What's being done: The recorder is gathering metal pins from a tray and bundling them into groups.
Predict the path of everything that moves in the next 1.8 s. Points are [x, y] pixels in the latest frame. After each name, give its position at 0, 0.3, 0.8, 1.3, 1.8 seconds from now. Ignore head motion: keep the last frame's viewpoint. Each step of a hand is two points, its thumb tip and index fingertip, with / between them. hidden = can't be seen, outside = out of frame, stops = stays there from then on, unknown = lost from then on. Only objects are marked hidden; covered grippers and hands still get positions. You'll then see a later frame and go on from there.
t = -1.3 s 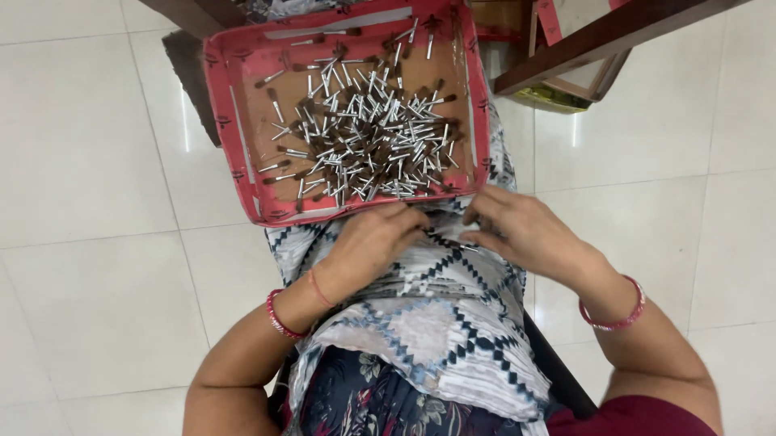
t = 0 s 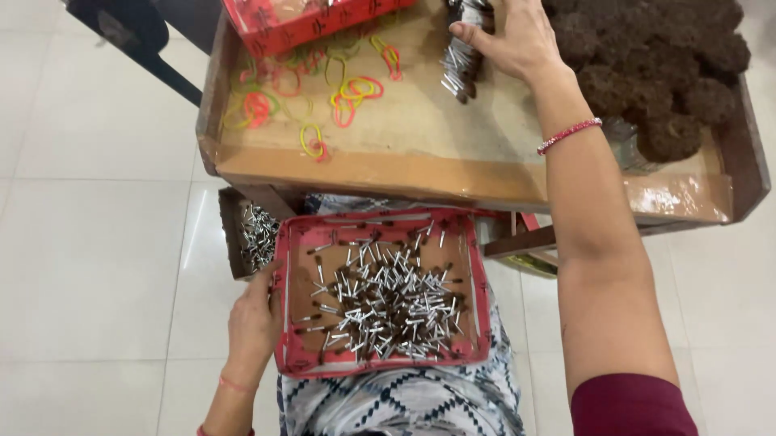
stacked bunch of metal pins with brown bristle tips: [464, 51] [466, 68] [451, 106] [444, 131] [442, 118]
left hand: [275, 290]/[277, 261] [278, 295]/[280, 271] [282, 303]/[285, 280] [385, 194]/[384, 159] [417, 141]/[411, 112]
right hand: [459, 37]/outside [441, 23]/[457, 7] [423, 73]/[435, 48] [458, 122]/[476, 79] [444, 164]/[448, 96]

